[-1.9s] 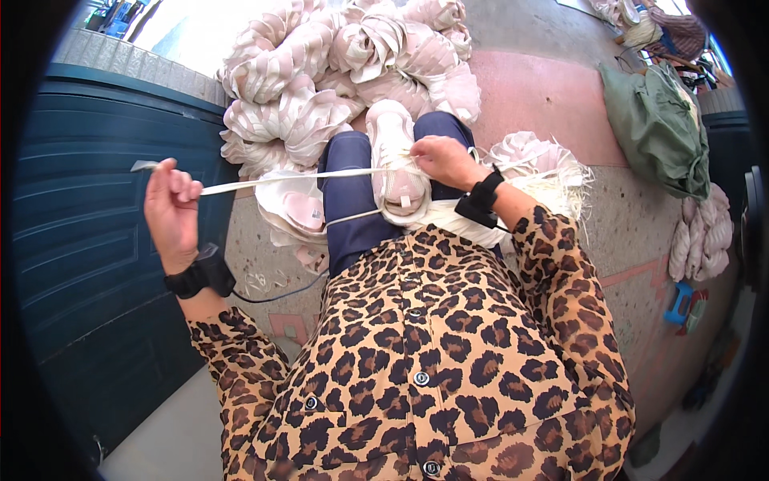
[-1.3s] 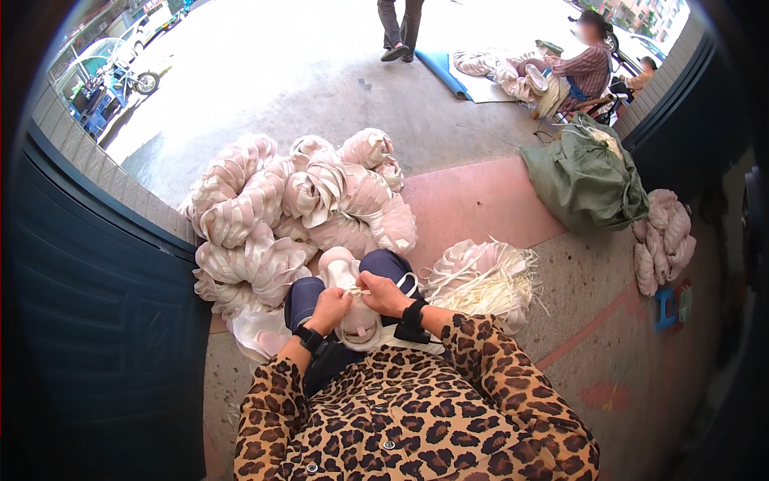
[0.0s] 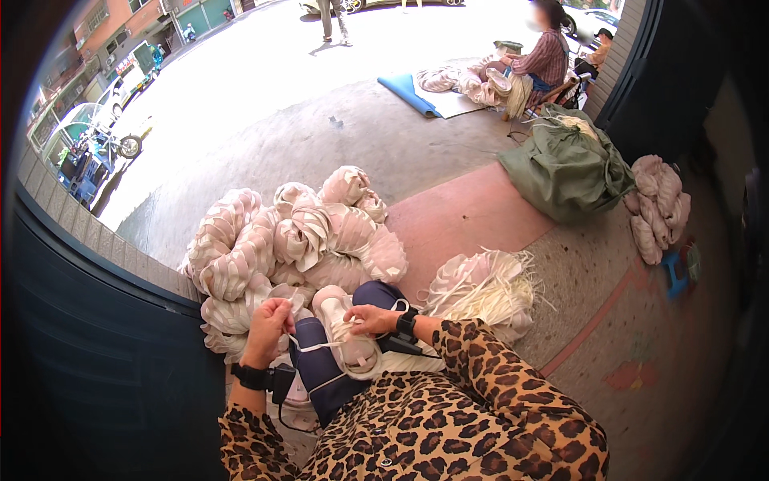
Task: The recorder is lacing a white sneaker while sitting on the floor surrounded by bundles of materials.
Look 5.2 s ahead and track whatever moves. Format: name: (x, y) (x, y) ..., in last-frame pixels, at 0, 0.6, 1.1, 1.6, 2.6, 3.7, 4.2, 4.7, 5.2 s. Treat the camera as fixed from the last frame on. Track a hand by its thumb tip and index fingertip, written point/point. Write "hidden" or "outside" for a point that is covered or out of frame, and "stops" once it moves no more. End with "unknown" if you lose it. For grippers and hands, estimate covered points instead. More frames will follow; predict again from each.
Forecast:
flat white shoelace: (324, 344) (287, 348) (343, 322) (348, 317) (347, 326) (330, 353) (353, 337) stops
left hand: (291, 304)/(294, 308) (193, 324)/(197, 325) (342, 329)/(342, 327) (345, 324)/(341, 318) (342, 332)/(337, 328) (253, 365)/(254, 358) (337, 346)/(331, 345) (346, 354)/(343, 356) (331, 351)/(331, 352)
right hand: (351, 332)/(346, 324) (357, 334)/(345, 329) (359, 320)/(350, 312) (354, 321)/(349, 312) (355, 333)/(351, 330) (377, 316)/(378, 314) (386, 312)/(389, 309) (361, 322)/(366, 316) (380, 316)/(386, 318)

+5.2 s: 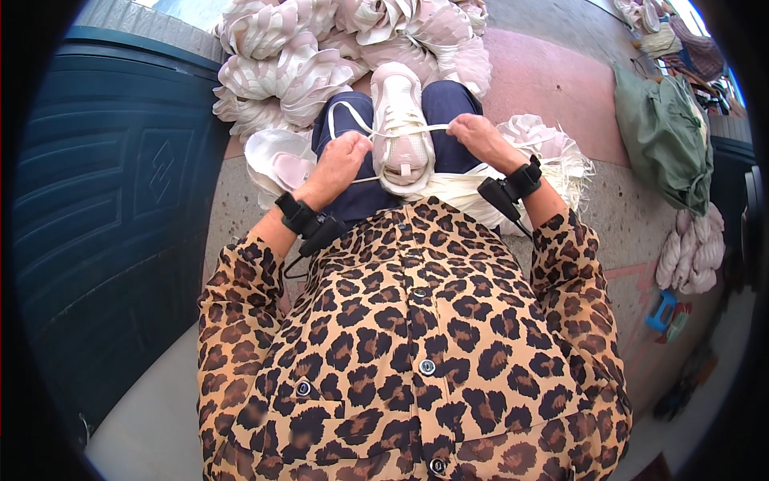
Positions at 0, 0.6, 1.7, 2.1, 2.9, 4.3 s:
flat white shoelace: (402, 130) (400, 130) (412, 129) (441, 126) (516, 114) (379, 127)
left hand: (367, 142)/(366, 143) (372, 141)/(371, 143) (396, 121)/(396, 114) (431, 120)/(439, 95) (437, 119)/(429, 100) (343, 130)/(338, 127)
right hand: (449, 125)/(451, 131) (437, 136)/(440, 138) (434, 143)/(439, 143) (429, 145)/(433, 145) (603, 79)/(600, 75) (393, 142)/(396, 144)

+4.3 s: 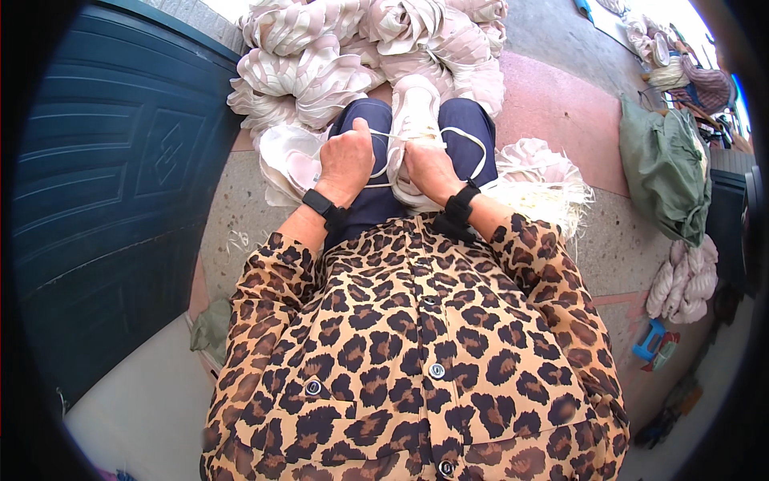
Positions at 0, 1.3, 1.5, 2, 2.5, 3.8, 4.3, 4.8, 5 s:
flat white shoelace: (396, 136) (569, 110) (642, 161) (449, 138) (429, 141) (350, 164) (335, 178) (391, 148) (401, 143)
left hand: (362, 134)/(357, 132) (452, 153)/(450, 131) (460, 156)/(458, 144) (297, 73)/(309, 71) (390, 169)/(388, 169) (409, 166)/(407, 164) (426, 157)/(422, 154) (408, 162)/(404, 160) (393, 158)/(394, 151)
right hand: (408, 152)/(410, 154) (556, 32)/(538, 32) (535, 52)/(516, 59) (459, 161)/(457, 162) (449, 159)/(450, 162) (453, 157)/(455, 159) (456, 155)/(458, 160) (448, 158)/(449, 158) (435, 162)/(436, 159)

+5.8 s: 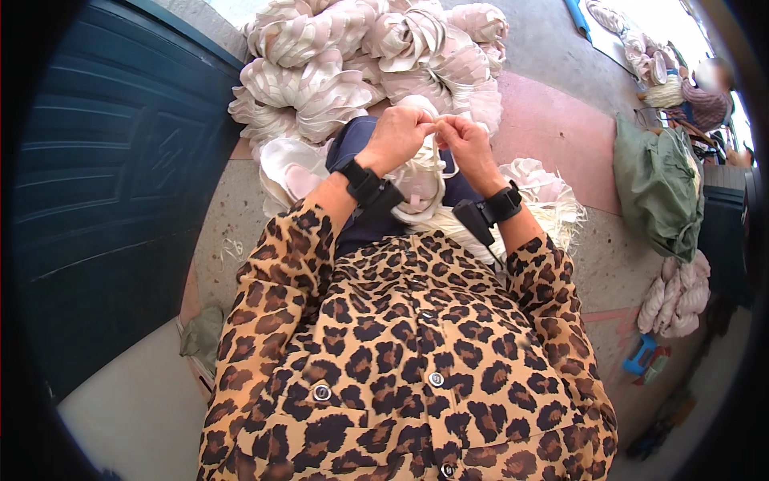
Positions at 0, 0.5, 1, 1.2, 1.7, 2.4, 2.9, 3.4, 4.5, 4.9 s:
white and pink sneaker upper: hidden (298, 179) (353, 98) (381, 115) (425, 156) (415, 146) (419, 146) (415, 157) (423, 166) (423, 166)
flat white shoelace: (433, 144) (378, 174) (378, 174) (378, 174) hidden hidden hidden hidden hidden hidden
flat white shoelace: hidden hidden hidden hidden hidden hidden hidden hidden (548, 142) (429, 176)
stack of white and pink shoe uppers: (292, 173) (292, 173) (243, 147) (271, 162) (306, 100) (334, 201) stops
left hand: (426, 125)/(420, 121) (262, 163)/(255, 165) (302, 106)/(301, 80) (316, 148)/(321, 147) (331, 143)/(328, 123) (393, 187)/(397, 168) (410, 208)/(418, 199) (397, 179)/(388, 173) (485, 174)/(483, 183) (411, 170)/(403, 168)
right hand: (443, 125)/(439, 125) (481, 150)/(477, 146) (325, 154)/(334, 146) (352, 145)/(356, 138) (452, 164)/(438, 156) (440, 166)/(413, 184) (438, 167)/(447, 158) (431, 184)/(442, 170) (605, 136)/(603, 128) (459, 175)/(450, 162)

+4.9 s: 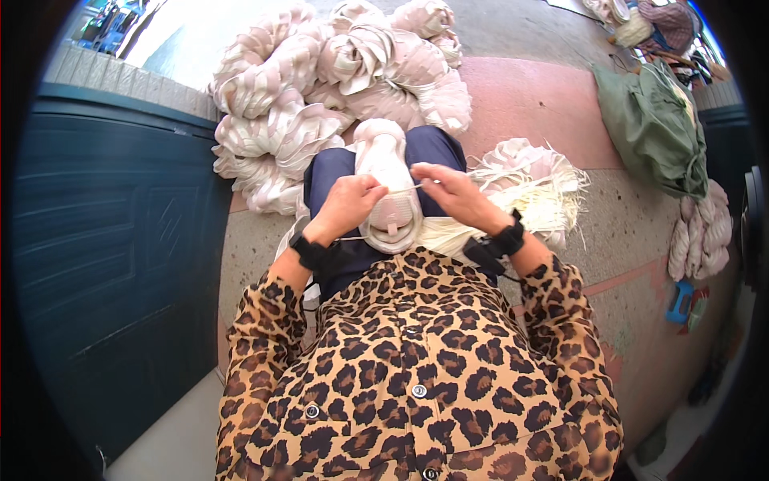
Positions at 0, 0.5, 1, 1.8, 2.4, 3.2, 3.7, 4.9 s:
flat white shoelace: (404, 189) (397, 167) (394, 169) (385, 161) (382, 161) (387, 165) stops
left hand: (385, 187)/(378, 187) (385, 174)/(375, 164) (387, 171)/(383, 167) (382, 175)/(378, 165) (180, 169)/(185, 169) (339, 172)/(343, 170) (364, 161)/(361, 162) (382, 181)/(363, 175)
right hand: (432, 179)/(421, 169) (408, 165)/(406, 166) (407, 168)/(407, 167) (397, 162)/(393, 159) (476, 161)/(474, 153) (486, 142)/(480, 146) (428, 173)/(425, 179) (410, 164)/(411, 165)

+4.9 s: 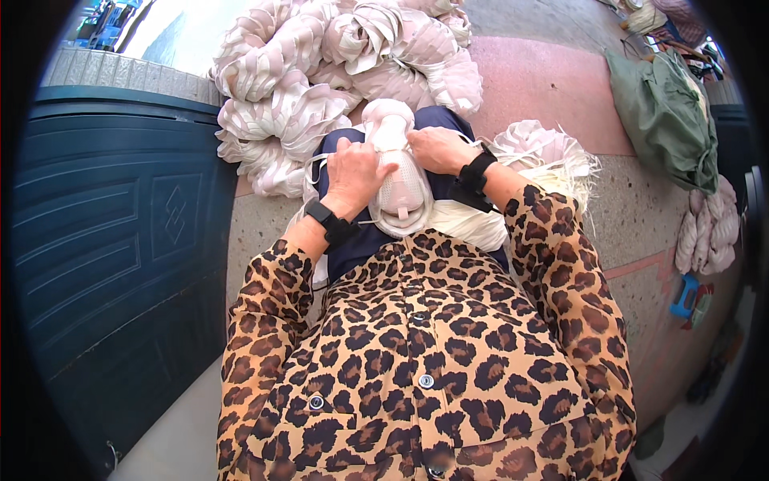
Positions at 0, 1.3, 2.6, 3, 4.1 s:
flat white shoelace: (394, 149) (397, 155) (389, 145) (411, 141) (404, 159)
left hand: (387, 164)/(368, 157) (378, 161)/(380, 153) (383, 153)/(383, 148) (412, 165)/(411, 153) (385, 141)/(383, 130)
right hand: (418, 146)/(418, 147) (421, 154)/(418, 153) (394, 158)/(399, 154) (432, 155)/(441, 162) (425, 130)/(412, 136)

